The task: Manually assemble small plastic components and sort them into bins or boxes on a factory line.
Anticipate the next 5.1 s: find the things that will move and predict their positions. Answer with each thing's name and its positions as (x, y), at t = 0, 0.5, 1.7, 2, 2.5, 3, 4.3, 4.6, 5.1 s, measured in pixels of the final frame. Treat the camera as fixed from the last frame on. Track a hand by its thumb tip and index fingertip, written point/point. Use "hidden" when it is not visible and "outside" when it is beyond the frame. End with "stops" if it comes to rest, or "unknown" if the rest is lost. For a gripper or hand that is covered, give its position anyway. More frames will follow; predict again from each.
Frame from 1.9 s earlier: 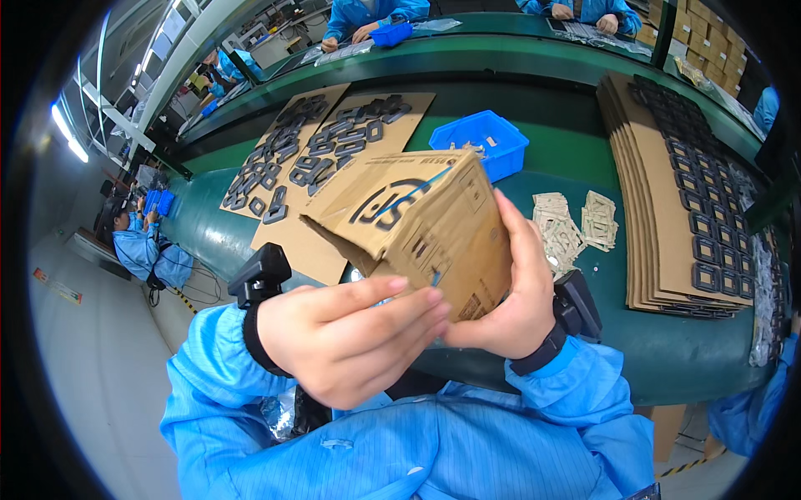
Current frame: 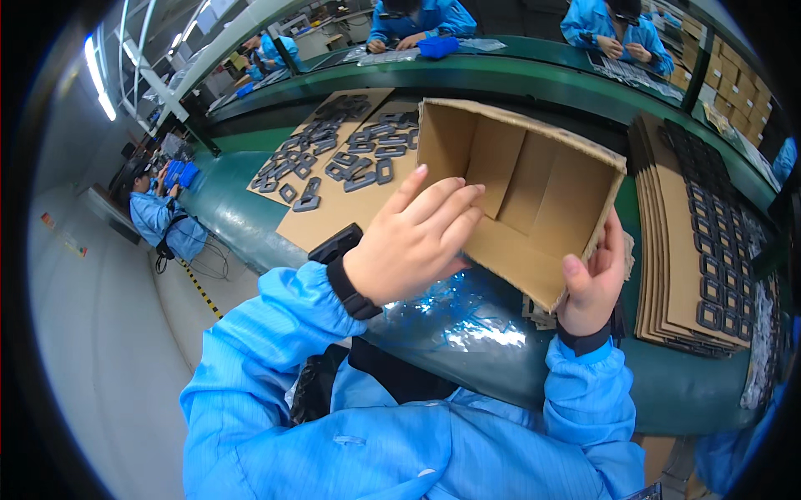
open brown cardboard box: (519, 200) (470, 237) (459, 240) (458, 240) (464, 237) (478, 229) (534, 199) (507, 213) (467, 253)
left hand: (465, 254)/(476, 212) (398, 261)/(422, 240) (391, 259)/(415, 235) (396, 244)/(409, 230) (390, 252)/(402, 243) (385, 269)/(402, 263) (481, 315)/(493, 313) (473, 343)/(493, 331) (420, 263)/(453, 243)
right hand: (570, 257)/(602, 197) (516, 295)/(556, 200) (505, 290)/(542, 202) (496, 300)/(537, 204) (509, 281)/(548, 202) (535, 262)/(561, 195) (592, 228)/(605, 191) (574, 245)/(592, 190) (541, 283)/(552, 207)

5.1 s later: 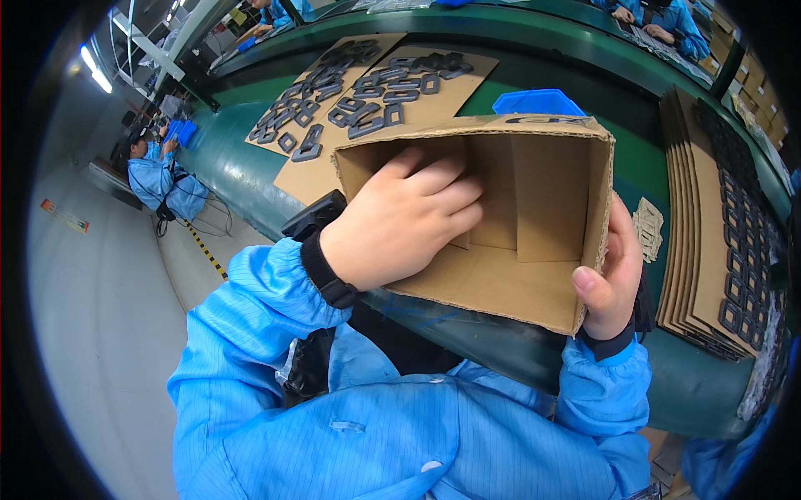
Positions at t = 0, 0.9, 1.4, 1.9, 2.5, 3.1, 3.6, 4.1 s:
open brown cardboard box: (488, 219) (499, 209) (532, 160) (552, 167) (525, 168) (515, 176) (507, 169) (488, 222)
left hand: (431, 226)/(471, 206) (396, 222)/(412, 216) (548, 297)/(557, 209) (593, 363)/(614, 296) (574, 368)/(593, 300) (580, 366)/(600, 303) (589, 349)/(610, 301) (467, 342)/(510, 272)
right hand: (576, 266)/(587, 175) (592, 261)/(606, 166) (600, 294)/(613, 204) (615, 285)/(577, 236) (606, 282)/(575, 238) unknown

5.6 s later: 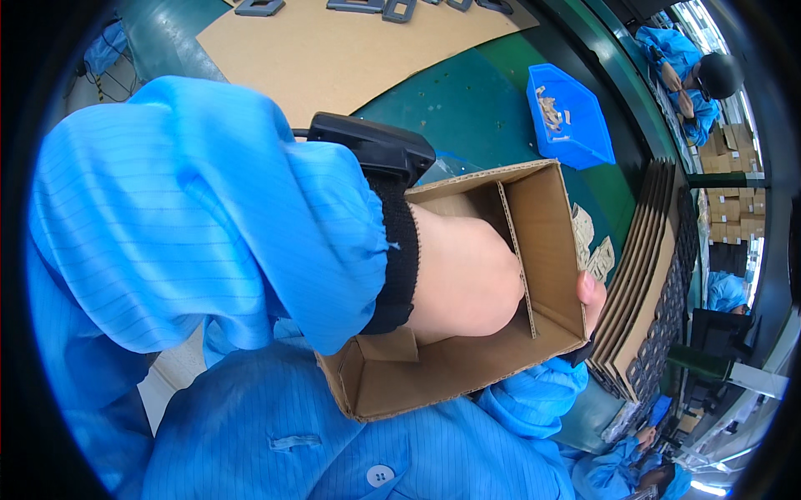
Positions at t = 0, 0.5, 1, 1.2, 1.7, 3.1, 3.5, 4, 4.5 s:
open brown cardboard box: (463, 294) (457, 294) (460, 276) (466, 291) (464, 287) (431, 253) (457, 269) (458, 285) (460, 291)
tiny metal component with round tip: hidden hidden hidden hidden hidden (682, 17) (684, 58) (677, 92) (676, 106)
left hand: (471, 307)/(471, 295) (466, 292)/(466, 280) (457, 286)/(466, 276) (452, 310)/(478, 305) (462, 305)/(479, 301) (682, 29)/(667, 16) (681, 59)/(674, 49) (668, 98)/(664, 84) (668, 114)/(663, 99)
right hand: (587, 278)/(538, 237) (576, 272)/(523, 231) (569, 256)/(516, 217) (554, 260)/(514, 224) (526, 241)/(495, 203) (526, 234)/(498, 212) (537, 235)/(499, 208) (528, 239)/(498, 204) (535, 239)/(499, 209)

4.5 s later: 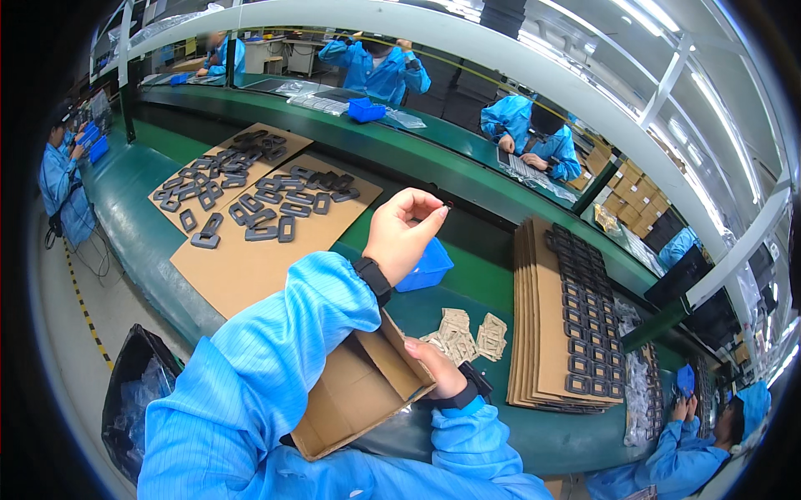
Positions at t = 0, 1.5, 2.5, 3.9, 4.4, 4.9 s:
tiny metal component with round tip: (448, 204) (452, 214) hidden (486, 307) (488, 310) (478, 311)
left hand: (444, 214)/(438, 206) (443, 218)/(438, 209) (470, 295)/(479, 281) (473, 303)/(487, 291) (479, 301)/(487, 290) (476, 295)/(485, 282)
right hand: (405, 343)/(382, 337) (400, 343)/(378, 337) (483, 313)/(467, 309) (488, 318)/(478, 309) (488, 319)/(475, 315) (486, 320)/(475, 316)

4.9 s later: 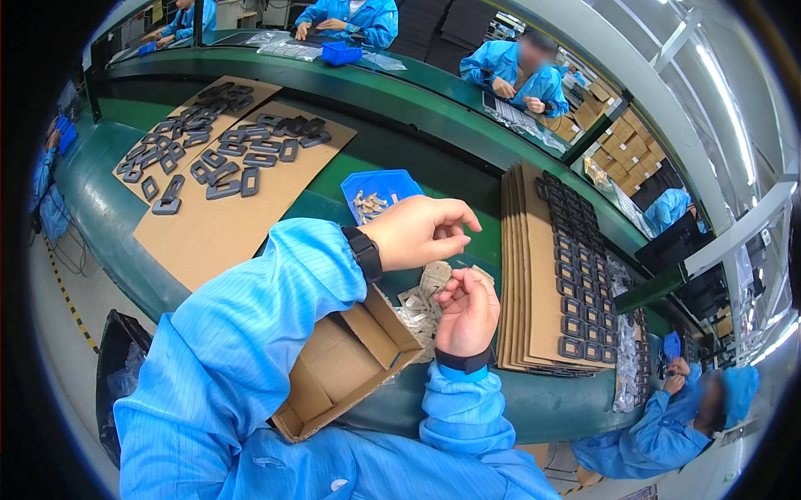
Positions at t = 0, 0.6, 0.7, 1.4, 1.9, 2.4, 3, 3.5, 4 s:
tiny metal component with round tip: (463, 265) (466, 259) (475, 269) (469, 261) (477, 260) (493, 260) hidden hidden hidden
left hand: (462, 246)/(471, 232) (454, 259)/(451, 251) (468, 258)/(467, 254) (461, 261)/(464, 255) (465, 253)/(467, 248) (446, 268)/(439, 260) (445, 271)/(441, 264) (447, 261)/(444, 256) (449, 266)/(444, 261)
right hand: (473, 275)/(460, 270) (479, 272)/(467, 260) (479, 276)/(465, 271) (476, 274)/(463, 273) (487, 276)/(472, 269) (495, 274)/(483, 264) (493, 275)/(478, 266) (383, 345)/(378, 344) (374, 350)/(374, 353)

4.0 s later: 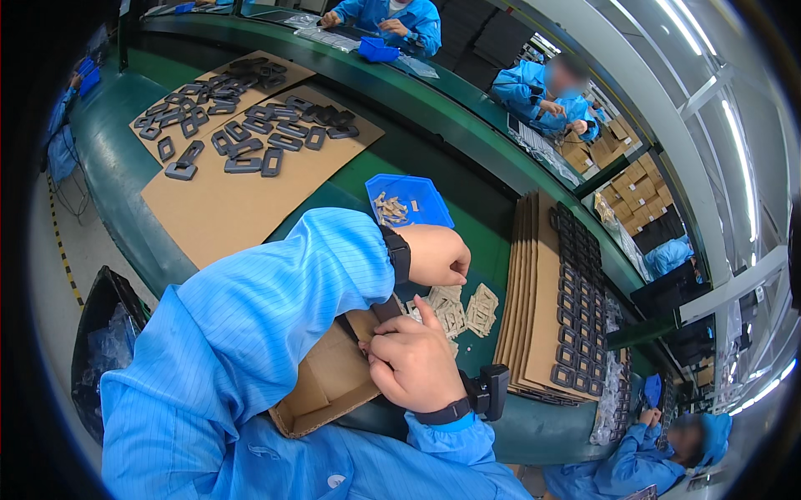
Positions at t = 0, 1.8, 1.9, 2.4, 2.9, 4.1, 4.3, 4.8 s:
tiny metal component with round tip: hidden (482, 286) (483, 282) (481, 281) (505, 277) (512, 281) (514, 281) (465, 276)
left hand: (460, 281)/(455, 275) (483, 283)/(472, 284) (483, 278)/(472, 279) (486, 273)/(472, 276) (483, 267)/(467, 273) (474, 283)/(457, 282) (474, 283)/(458, 282) (468, 275)/(462, 276)
right hand: (379, 354)/(378, 357) (491, 297)/(476, 296) (487, 294)/(472, 293) (481, 291)/(466, 289) (496, 294)/(483, 287) (499, 294)/(485, 286) (499, 294)/(485, 285) (462, 292)/(457, 281)

